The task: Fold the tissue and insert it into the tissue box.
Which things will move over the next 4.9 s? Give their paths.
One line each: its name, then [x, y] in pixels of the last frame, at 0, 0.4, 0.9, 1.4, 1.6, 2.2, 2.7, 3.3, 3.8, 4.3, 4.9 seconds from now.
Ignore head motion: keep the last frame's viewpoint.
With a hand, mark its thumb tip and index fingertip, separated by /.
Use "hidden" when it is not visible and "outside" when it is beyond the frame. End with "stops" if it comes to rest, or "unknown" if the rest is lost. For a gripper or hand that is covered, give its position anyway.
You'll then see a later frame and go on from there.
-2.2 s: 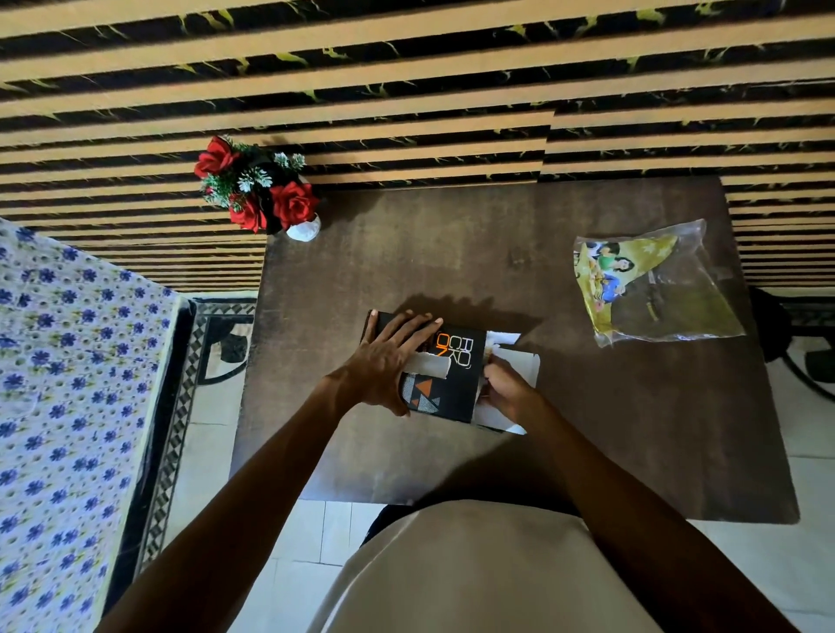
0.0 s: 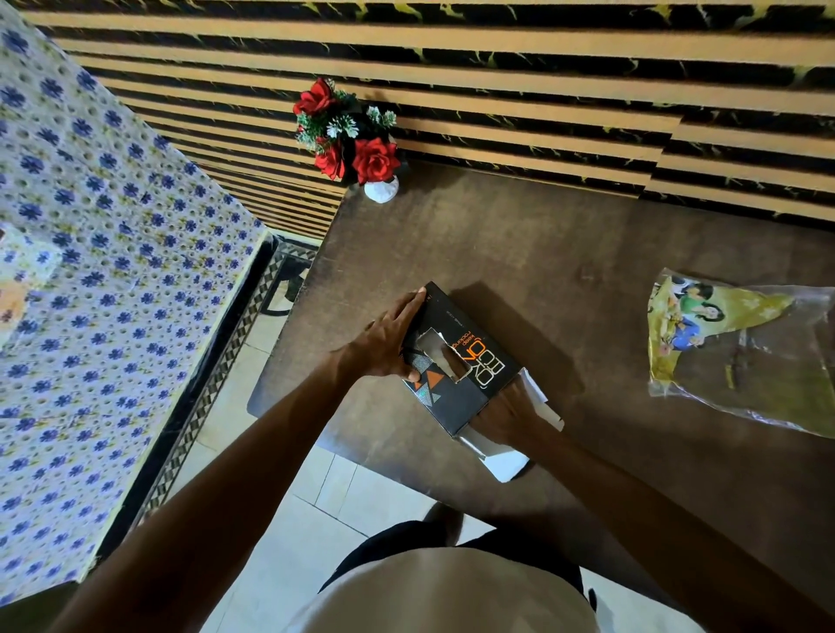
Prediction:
black tissue box: [457, 362] [453, 365] [458, 371] [450, 367] [459, 363] [473, 373] [471, 372] [468, 378] [464, 373] stops
left hand: [418, 378]/[420, 290] [417, 383]/[422, 290] [420, 382]/[423, 297] [456, 450]/[528, 380] [480, 456]/[538, 368] [463, 398]/[458, 378] [480, 411]/[468, 378] [485, 423]/[482, 395] [483, 403]/[450, 367] [497, 438]/[526, 359] [521, 427]/[547, 381]

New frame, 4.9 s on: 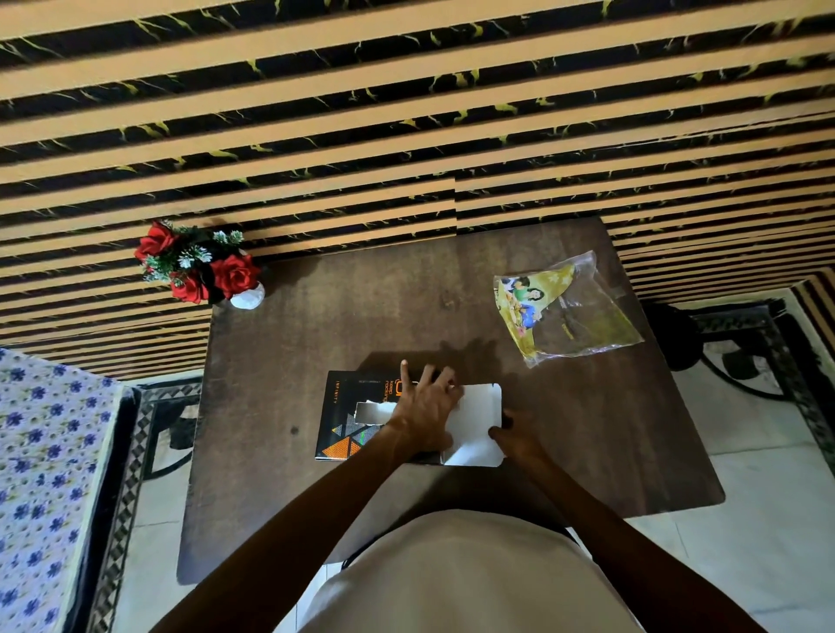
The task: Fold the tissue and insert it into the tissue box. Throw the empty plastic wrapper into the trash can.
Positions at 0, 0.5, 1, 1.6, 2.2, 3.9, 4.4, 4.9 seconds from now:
black tissue box: [385, 416] [389, 417] [393, 416] [395, 415] [410, 341] [370, 262] stops
clear and yellow plastic wrapper: [562, 311] [562, 311] [562, 311] [562, 311] [562, 311] [579, 317] [619, 349] [760, 380]
left hand: [453, 438]/[455, 392] [455, 419]/[453, 393] [377, 414]/[322, 376] [367, 417]/[342, 399] [366, 342]/[350, 326] unknown
right hand: [491, 431]/[496, 418] [453, 417]/[462, 421] [444, 414]/[452, 390] [453, 412]/[454, 399] [432, 358]/[453, 332] [581, 363]/[584, 352] [628, 344]/[617, 340] [792, 374]/[772, 350]

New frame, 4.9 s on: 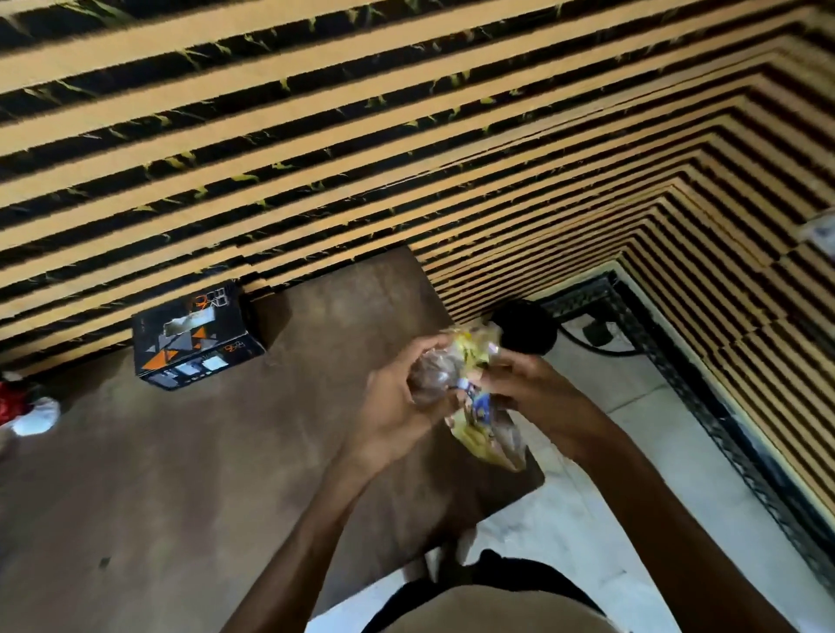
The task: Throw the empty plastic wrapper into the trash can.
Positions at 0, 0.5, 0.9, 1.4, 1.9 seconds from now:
clear and yellow plastic wrapper: [470, 389] [678, 331] [720, 285] [593, 297] [516, 326]
left hand: [470, 394]/[454, 341] [714, 344]/[676, 295] [735, 306]/[695, 273] [581, 290]/[569, 294] [520, 332]/[514, 327]
right hand: [469, 384]/[463, 363] [672, 357]/[681, 319] [756, 292]/[746, 277] [593, 303]/[606, 298] [528, 339]/[526, 335]

